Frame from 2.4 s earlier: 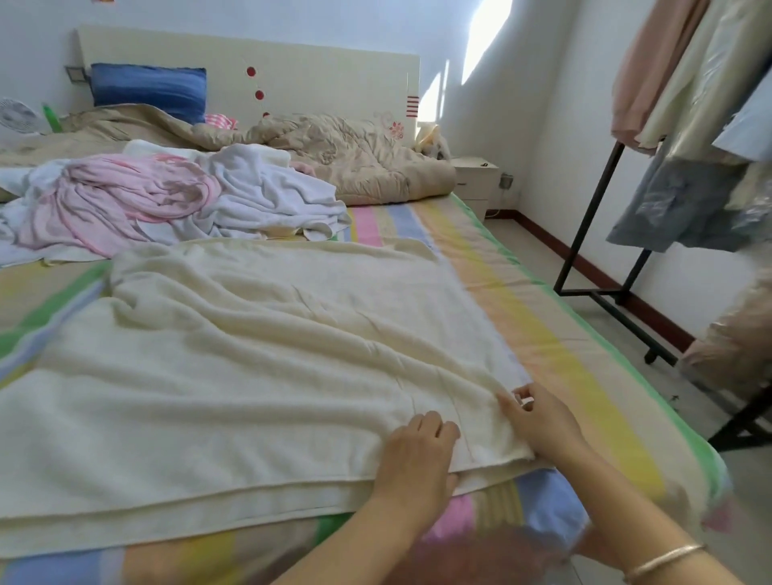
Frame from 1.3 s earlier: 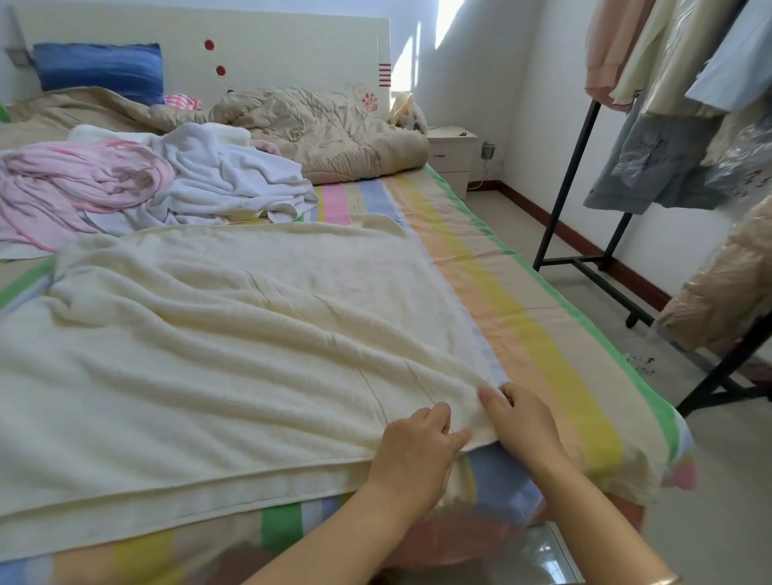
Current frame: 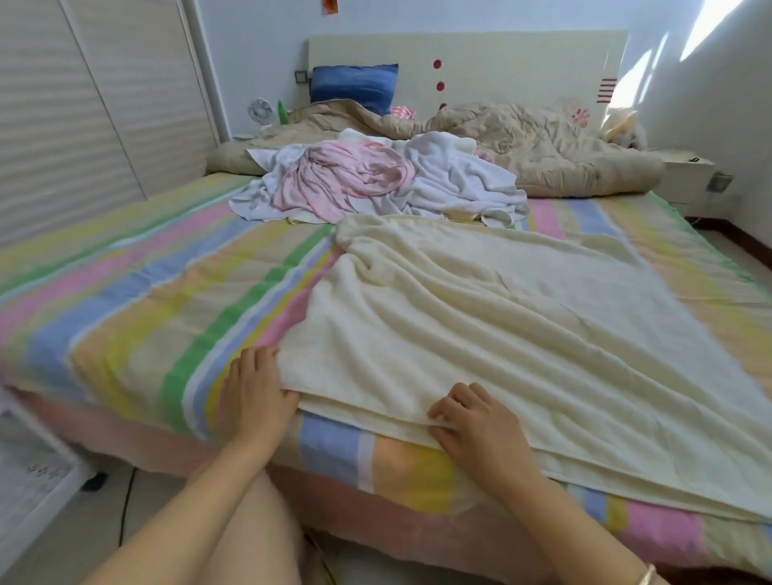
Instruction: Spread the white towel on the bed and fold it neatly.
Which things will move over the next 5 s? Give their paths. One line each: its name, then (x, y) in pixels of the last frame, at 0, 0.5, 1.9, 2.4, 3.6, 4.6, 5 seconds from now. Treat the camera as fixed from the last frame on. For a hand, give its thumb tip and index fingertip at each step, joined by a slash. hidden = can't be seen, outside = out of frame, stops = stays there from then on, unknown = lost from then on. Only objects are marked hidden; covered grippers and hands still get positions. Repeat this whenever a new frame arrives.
cream-white towel: (507, 332) (495, 332) (481, 324) (481, 314) (498, 300) (543, 297) (568, 315)
left hand: (286, 400)/(277, 362) (281, 376)/(278, 377) (629, 432)/(621, 429) (548, 313)/(563, 313) (595, 300)/(599, 300) (677, 367)/(689, 352) (736, 500)/(704, 472)
right hand: (432, 437)/(436, 423) (437, 419)/(436, 417) (718, 379)/(701, 367) (622, 330)/(647, 355) (671, 326)/(663, 328) (712, 379)/(727, 391) outside

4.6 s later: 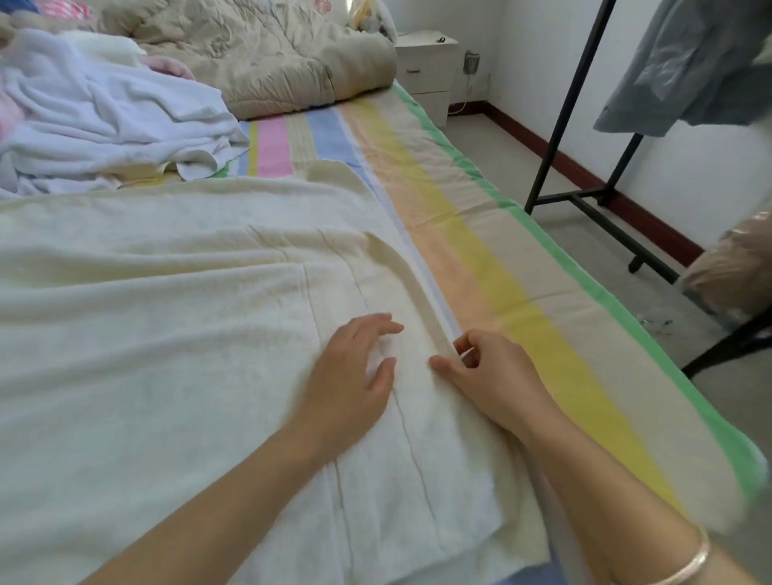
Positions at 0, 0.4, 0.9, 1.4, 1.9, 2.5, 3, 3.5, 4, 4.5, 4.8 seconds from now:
cream-white towel: (157, 338) (124, 402) (115, 436) (105, 446) (102, 427) (68, 451) (64, 458) (3, 473) (45, 451) (45, 451) (34, 458)
left hand: (390, 358)/(402, 328) outside/(396, 576) outside outside outside outside outside outside outside outside outside/(390, 576)
right hand: (432, 355)/(450, 361) (483, 446)/(503, 462) (529, 487)/(549, 508) (518, 502)/(561, 560) outside/(264, 533) outside outside outside outside (409, 560)/(397, 541) (482, 480)/(521, 451)

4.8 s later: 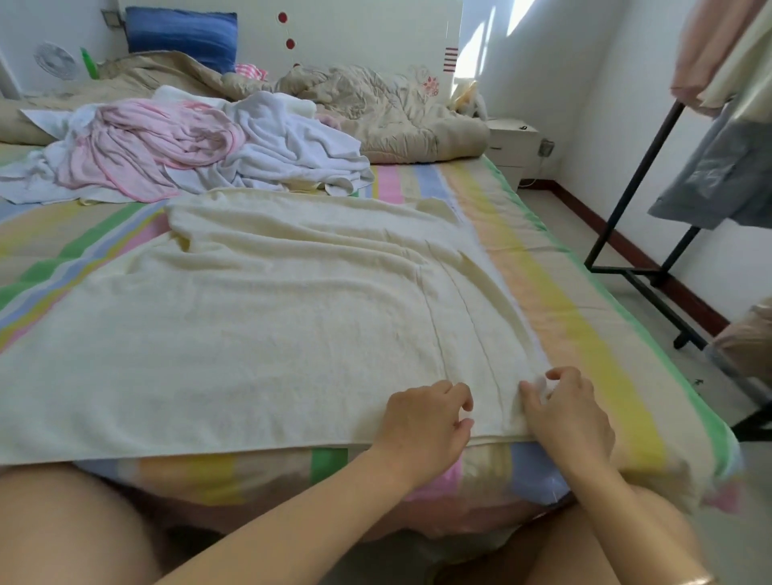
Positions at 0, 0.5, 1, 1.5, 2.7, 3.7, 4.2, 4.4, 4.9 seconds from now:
cream-white towel: (296, 302) (300, 302) (295, 297) (310, 263) (324, 248) (321, 256) (323, 255) (321, 261) (323, 262)
left hand: (477, 411)/(471, 396) (495, 444)/(489, 425) (374, 293)/(387, 294) (287, 206)/(295, 208) (342, 206)/(346, 207) (334, 199)/(337, 199) (333, 201)/(335, 200) (334, 202)/(336, 201) (326, 200)/(327, 198)
right hand: (526, 380)/(552, 377) (546, 397)/(564, 407) (433, 313)/(428, 297) (387, 218)/(399, 240) (430, 190)/(424, 201) (435, 181)/(425, 201) (439, 203)/(437, 200) (447, 210)/(444, 210) (433, 198)/(436, 211)

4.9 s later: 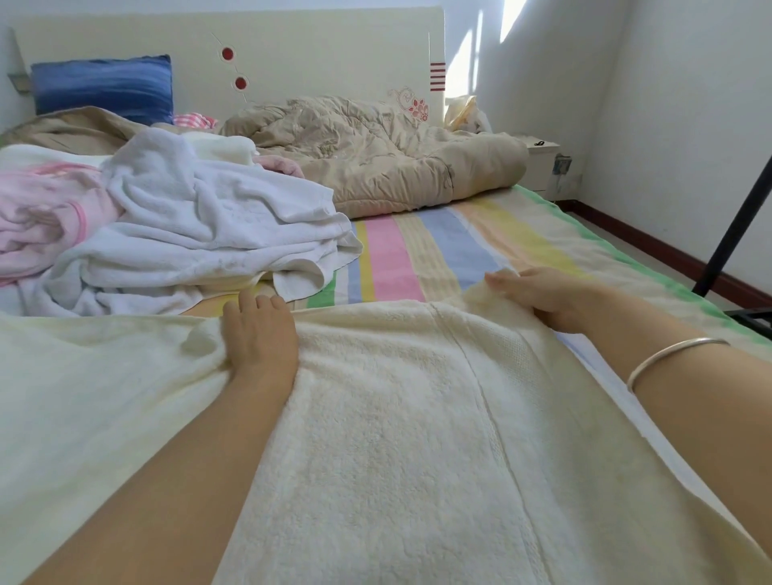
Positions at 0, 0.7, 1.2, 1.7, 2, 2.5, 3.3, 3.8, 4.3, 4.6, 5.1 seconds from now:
cream-white towel: (259, 482) (270, 483) (260, 468) (265, 460) (254, 470) outside outside outside outside hidden hidden
left hand: (267, 311)/(272, 304) (266, 316)/(270, 312) (260, 299)/(267, 298) (288, 303)/(290, 290) (275, 332)/(292, 309) outside outside outside outside unknown
right hand: (483, 280)/(489, 303) (481, 290)/(511, 305) (486, 275)/(515, 295) (500, 288)/(529, 305) (556, 286)/(563, 300) (669, 453)/(711, 508) (705, 510)/(724, 518) (703, 484)/(706, 500) (705, 478)/(661, 452) outside unknown

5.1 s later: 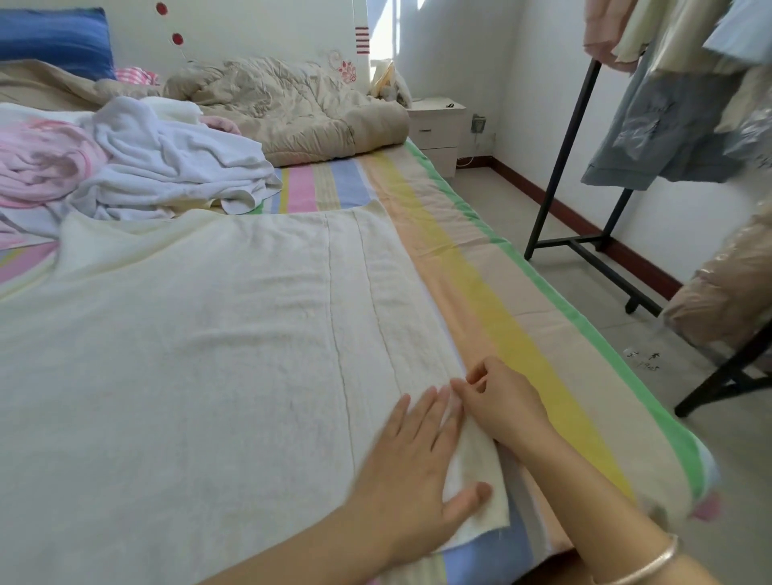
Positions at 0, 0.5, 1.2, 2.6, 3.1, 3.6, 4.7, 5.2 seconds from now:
cream-white towel: (193, 350) (168, 372) (197, 319) (111, 305) (126, 300) (162, 301) (196, 301) (187, 296)
left hand: (486, 481)/(460, 396) (332, 384)/(358, 383) outside (31, 250)/(29, 277) (38, 268)/(44, 287) (40, 260)/(42, 282) (90, 233)/(106, 216) (59, 223)/(66, 228)
right hand: (453, 374)/(469, 382) (420, 407)/(429, 377) (10, 352)/(38, 342) (61, 222)/(69, 228) (67, 242)/(84, 223) (94, 241)/(125, 228) (228, 223)/(226, 219) (231, 219)/(241, 226)

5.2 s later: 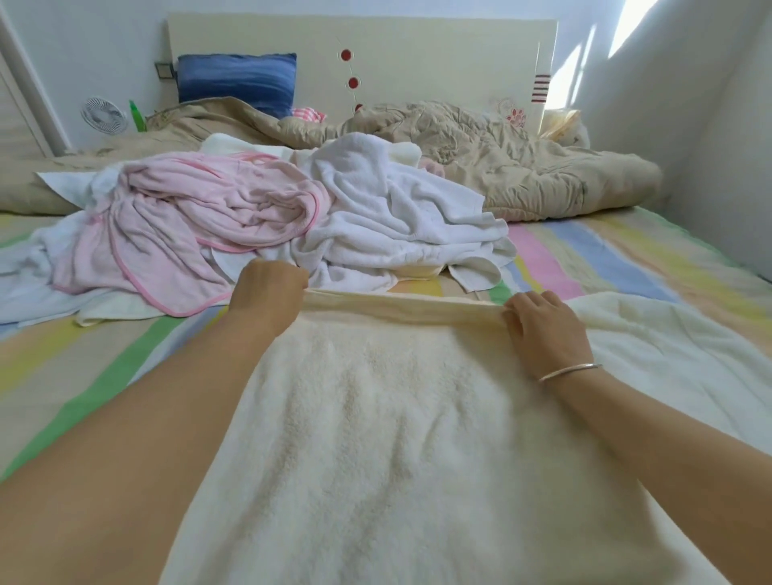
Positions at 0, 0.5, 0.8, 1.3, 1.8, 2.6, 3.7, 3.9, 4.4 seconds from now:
cream-white towel: (464, 434) outside outside hidden hidden outside hidden hidden outside
left hand: (288, 284)/(293, 290) (158, 500)/(186, 477) outside unknown
right hand: (511, 308)/(517, 317) outside/(642, 570) unknown

